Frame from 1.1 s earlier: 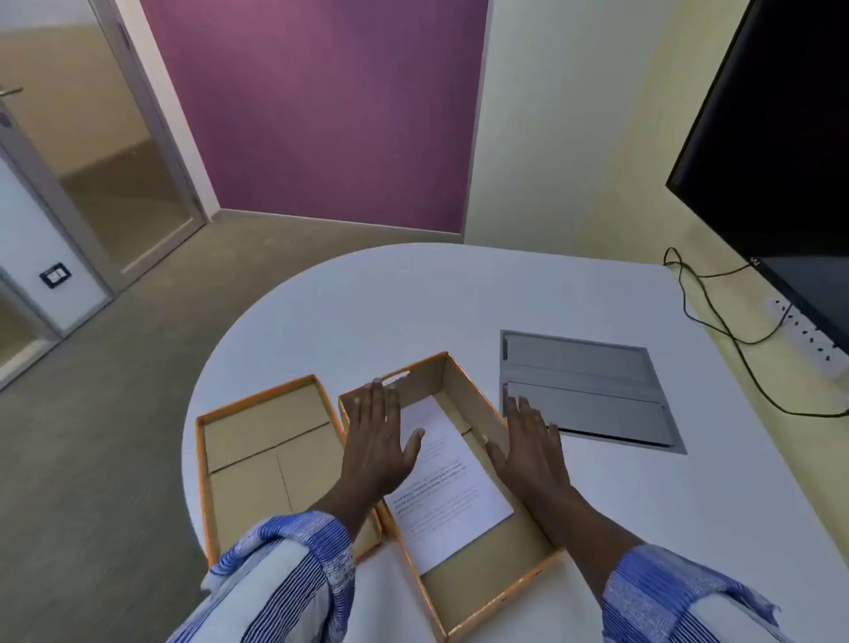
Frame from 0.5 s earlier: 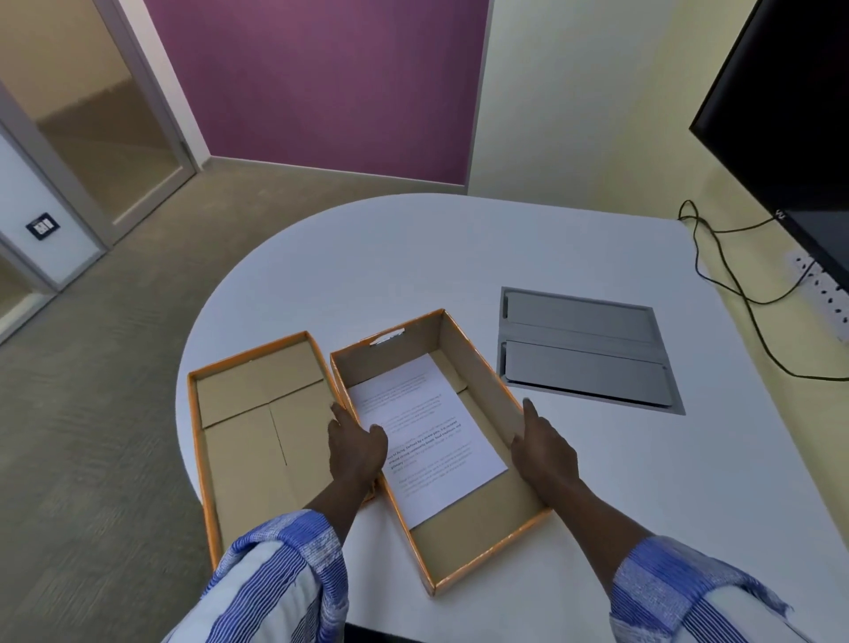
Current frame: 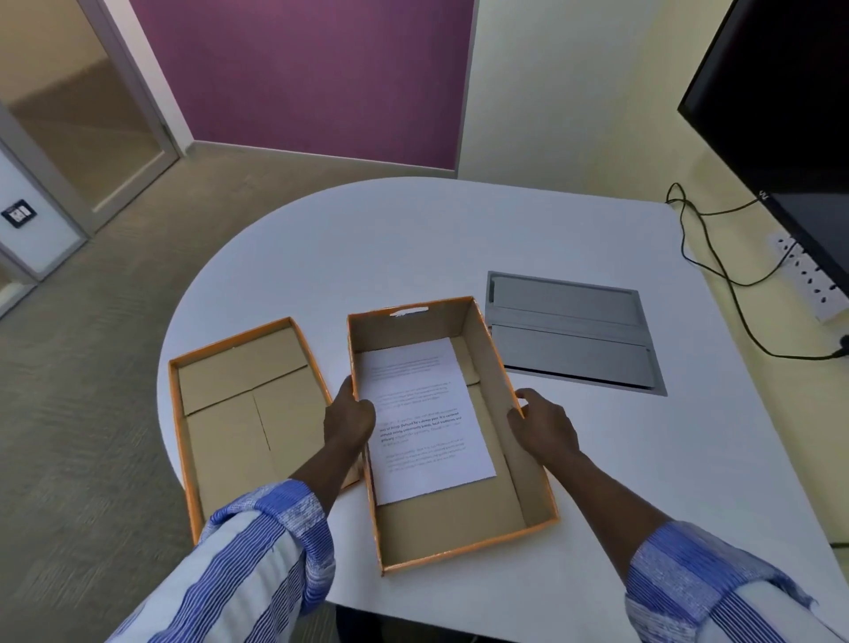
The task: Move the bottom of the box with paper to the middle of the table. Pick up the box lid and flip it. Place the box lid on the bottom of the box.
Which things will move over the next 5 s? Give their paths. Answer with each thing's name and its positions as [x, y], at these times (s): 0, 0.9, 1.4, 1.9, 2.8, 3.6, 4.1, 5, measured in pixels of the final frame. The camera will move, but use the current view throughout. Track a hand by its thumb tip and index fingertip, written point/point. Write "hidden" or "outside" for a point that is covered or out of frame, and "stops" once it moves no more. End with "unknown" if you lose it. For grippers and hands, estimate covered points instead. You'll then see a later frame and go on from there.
orange cardboard box bottom with paper: [444, 432] [457, 453] [445, 449] stops
glossy orange box lid: [255, 424] [255, 424] [255, 424] [243, 425] [219, 351] [313, 354] [438, 382] [471, 423]
left hand: [359, 404]/[352, 373] [400, 386]/[394, 378] [252, 389]/[245, 393] [201, 487]/[182, 491] [172, 376]/[216, 391] [258, 385]/[252, 401] [363, 379]/[359, 379] [404, 413]/[384, 415]
right hand: [514, 408]/[519, 392] [523, 428]/[558, 403] [372, 368]/[396, 327] [281, 450]/[304, 399] [191, 412]/[213, 402] [385, 352]/[390, 346] [537, 445]/[528, 433] [528, 479]/[540, 468]

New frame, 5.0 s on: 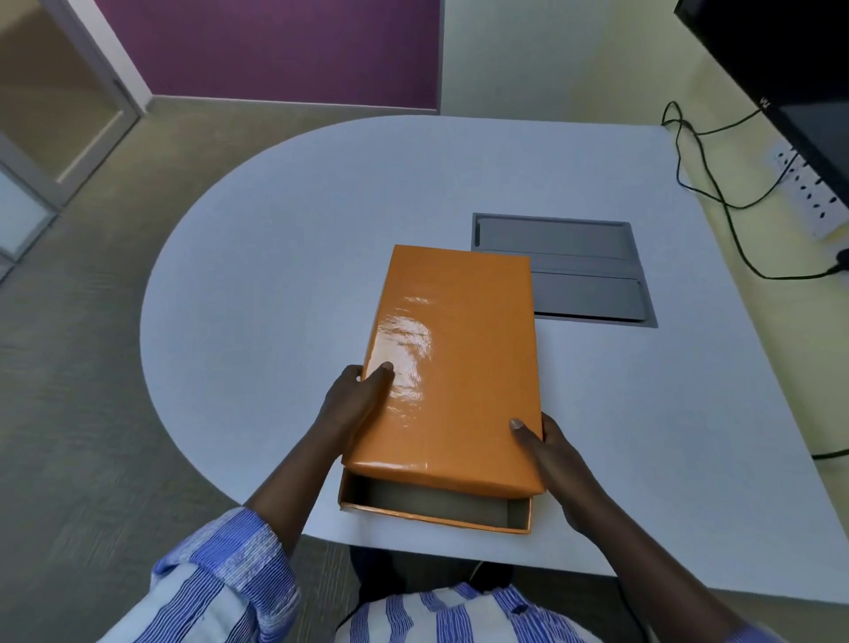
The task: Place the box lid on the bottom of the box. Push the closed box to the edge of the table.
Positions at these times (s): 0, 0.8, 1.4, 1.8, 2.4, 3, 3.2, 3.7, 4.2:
glossy orange box lid: [454, 365] [453, 380] [448, 391] [447, 391] [450, 392] [446, 393] [448, 397] stops
left hand: [387, 360]/[368, 365] [391, 391]/[369, 390] [363, 453]/[363, 451] [378, 482]/[361, 460] [386, 402]/[368, 404] [397, 332]/[380, 340] [404, 271]/[395, 304] [413, 259]/[406, 295] [370, 323]/[401, 347]
right hand: [513, 415]/[527, 405] [502, 453]/[525, 423] [499, 469]/[527, 454] [495, 475]/[524, 460] [508, 420]/[518, 422] [503, 325]/[509, 338] [503, 279]/[503, 309] [499, 265]/[507, 307] [509, 348]/[501, 366]

